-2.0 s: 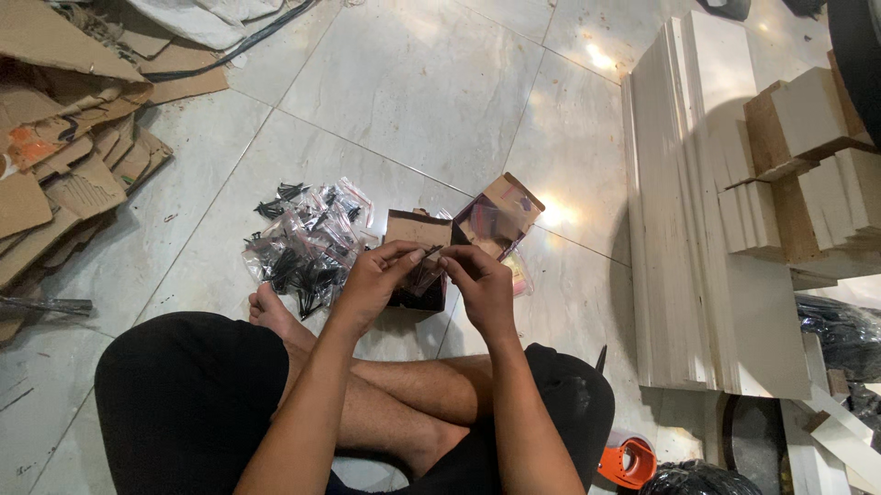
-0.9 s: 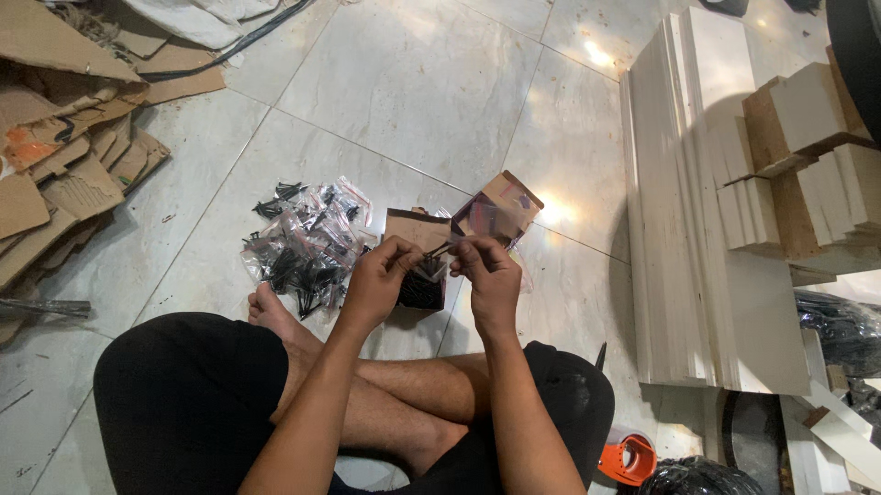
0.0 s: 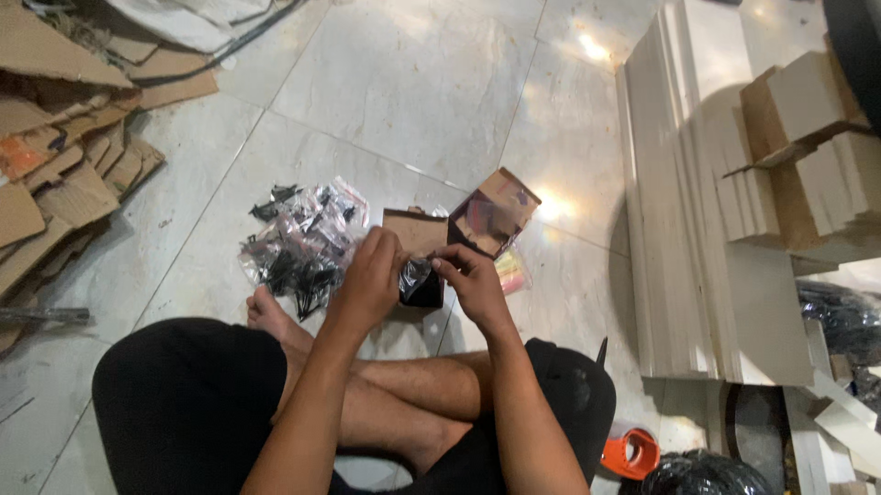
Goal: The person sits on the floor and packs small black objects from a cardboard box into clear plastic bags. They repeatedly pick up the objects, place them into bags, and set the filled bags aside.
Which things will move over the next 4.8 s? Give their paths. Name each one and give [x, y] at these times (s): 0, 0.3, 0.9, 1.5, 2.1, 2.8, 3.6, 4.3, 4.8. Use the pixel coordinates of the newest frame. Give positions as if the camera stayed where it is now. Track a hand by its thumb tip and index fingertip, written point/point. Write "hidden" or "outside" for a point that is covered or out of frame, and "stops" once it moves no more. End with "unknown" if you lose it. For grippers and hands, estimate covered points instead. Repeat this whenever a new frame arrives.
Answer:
small clear plastic bag: [416, 272] [414, 276] [427, 254] [425, 254] [428, 250] [433, 250] [452, 191] [459, 191] [450, 201]
left hand: [407, 251]/[398, 261] [406, 249]/[399, 270] [415, 243]/[420, 238] [405, 247]/[409, 243] [408, 249]/[418, 240] [422, 246]/[433, 238] [439, 195]/[443, 188] [437, 179]/[427, 180] [429, 185]/[426, 185]
right hand: [433, 263]/[433, 256] [421, 275]/[423, 262] [442, 252]/[441, 246] [438, 257]/[443, 238] [448, 245]/[450, 238] [461, 230]/[468, 225] [484, 188]/[480, 183] [493, 198]/[486, 191] [470, 207]/[463, 202]

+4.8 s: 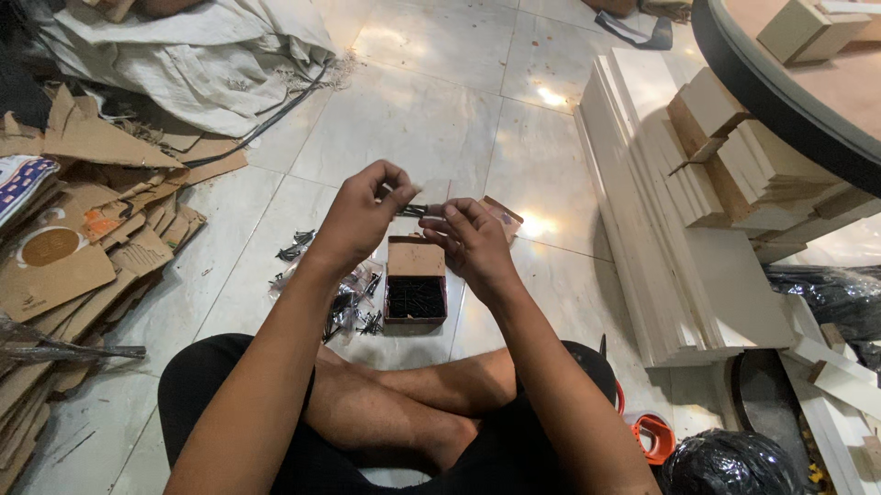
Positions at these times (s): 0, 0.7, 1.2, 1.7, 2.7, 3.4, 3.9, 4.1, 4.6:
small clear plastic bag: [431, 201] [410, 227] [408, 224] [407, 229] [413, 239] [418, 256] [420, 255] [418, 259] [407, 260]
left hand: [412, 187]/[410, 188] [417, 205]/[404, 184] [421, 230]/[412, 220] [405, 224]/[398, 219] [413, 233]/[409, 226] [419, 248]/[415, 243] [421, 248]/[418, 247] [419, 250]/[416, 252] [401, 251]/[397, 255]
right hand: [447, 205]/[442, 206] [420, 214]/[421, 212] [419, 215]/[422, 207] [417, 226]/[423, 222] [420, 231]/[425, 208] [420, 247]/[420, 247] [424, 247]/[423, 246] [420, 252]/[420, 251] [420, 250]/[415, 250]

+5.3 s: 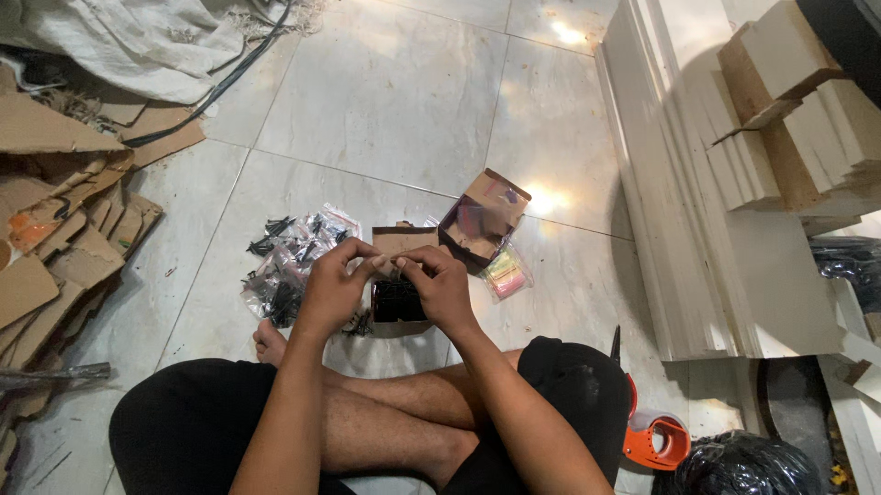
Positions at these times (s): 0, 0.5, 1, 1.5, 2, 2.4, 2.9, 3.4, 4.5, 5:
small clear plastic bag: hidden [509, 216] [506, 229] [469, 243] [455, 245] [403, 276] [406, 288] [407, 271] [420, 269] [396, 279]
left hand: [380, 260]/[379, 259] [306, 259]/[302, 264] [347, 245]/[347, 245] [385, 262]/[403, 253] [397, 272]/[398, 266] [405, 270]/[401, 266] [394, 273]/[388, 275] [400, 272]/[411, 254] [423, 300]/[422, 258] [402, 287]/[403, 266]
right hand: [398, 257]/[394, 252] [499, 223]/[521, 210] [496, 221]/[509, 223] [467, 218]/[477, 225] [439, 244]/[446, 232] [403, 265]/[403, 268] [420, 270]/[420, 275] [407, 271]/[409, 264] [421, 268]/[425, 253] [397, 290]/[396, 285]

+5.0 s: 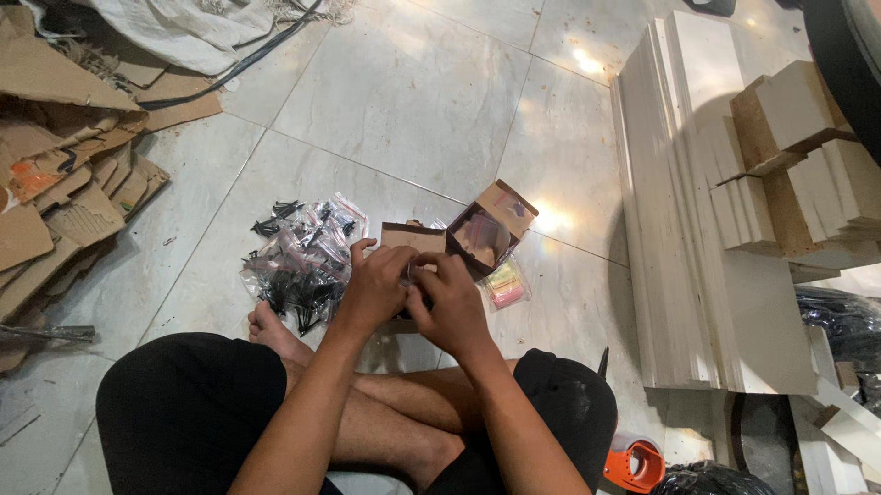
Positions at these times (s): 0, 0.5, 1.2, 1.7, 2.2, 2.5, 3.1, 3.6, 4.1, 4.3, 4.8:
small clear plastic bag: [409, 275] [413, 271] [419, 266] [398, 259] [379, 253] [378, 255] [389, 261] [386, 263] [405, 270] stops
few black screws: hidden hidden hidden hidden hidden hidden [417, 273] [415, 273] [428, 254] [419, 253] [414, 257]
left hand: [410, 284]/[415, 263] [407, 289]/[420, 271] [405, 288]/[399, 264] [404, 283]/[405, 277] [401, 261]/[391, 252] [400, 261]/[392, 253] [400, 264]/[395, 261] [394, 267]/[389, 264] [419, 283]/[414, 270] [429, 283]/[423, 270] [429, 281]/[425, 267]
right hand: [412, 285]/[411, 280] [405, 293]/[397, 287] [447, 267]/[440, 243] [402, 300]/[392, 282] [396, 298]/[411, 285] [413, 297]/[417, 285] [425, 275]/[425, 267] [424, 273]/[424, 265] [437, 258]/[436, 250] [430, 260]/[431, 249] [424, 262]/[427, 251]

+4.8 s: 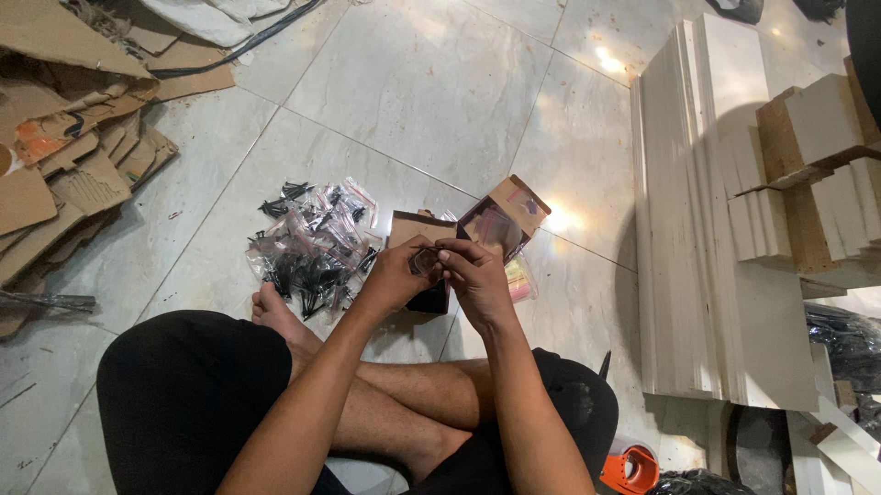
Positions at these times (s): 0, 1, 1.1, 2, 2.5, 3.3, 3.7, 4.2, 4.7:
small clear plastic bag: [423, 261] [424, 265] [424, 265] [424, 265] [404, 246] [417, 257] [408, 249] stops
left hand: [441, 274]/[438, 260] [444, 278]/[440, 261] [447, 273]/[441, 260] [443, 278]/[437, 262] [425, 253]/[417, 244] [434, 273]/[426, 259] [429, 262]/[418, 248] stops
right hand: [439, 255]/[442, 243] [438, 255]/[441, 242] [442, 254]/[445, 241] [431, 247]/[445, 236] [448, 283]/[456, 271] [443, 259]/[440, 252] [443, 272]/[441, 266] [427, 288]/[433, 279] [416, 291]/[420, 280]

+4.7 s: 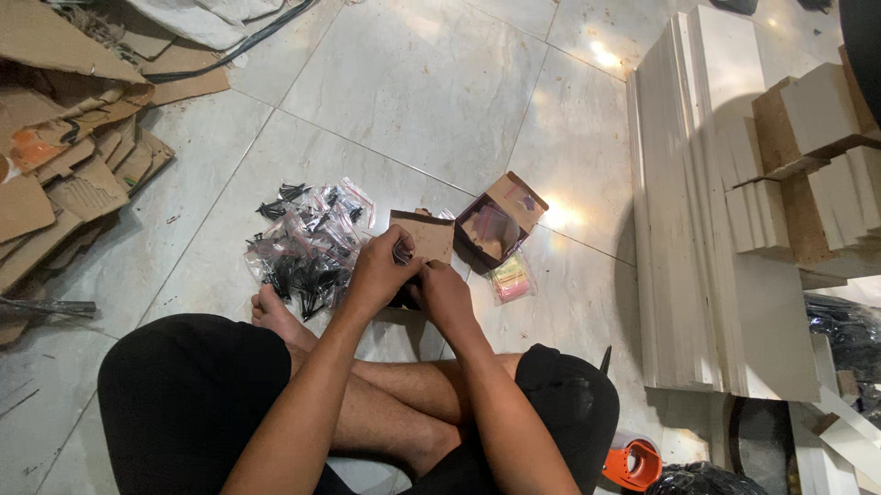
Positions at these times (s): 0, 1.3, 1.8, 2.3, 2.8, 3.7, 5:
small clear plastic bag: [402, 250] [424, 264] [419, 262] [417, 261] [400, 247] [407, 253] [429, 266]
black screw: hidden [434, 234] [429, 251] hidden hidden hidden hidden
left hand: [423, 262]/[410, 249] [444, 278]/[439, 260] [440, 275]/[436, 254] [441, 272]/[433, 258] [424, 253]/[413, 242] [431, 261]/[419, 251] [423, 238]/[430, 240]
right hand: [414, 288]/[417, 278] [445, 244]/[443, 240] [431, 254]/[429, 249] [441, 256]/[436, 242] [434, 278]/[438, 274] [453, 255]/[458, 254] [450, 247]/[455, 229]

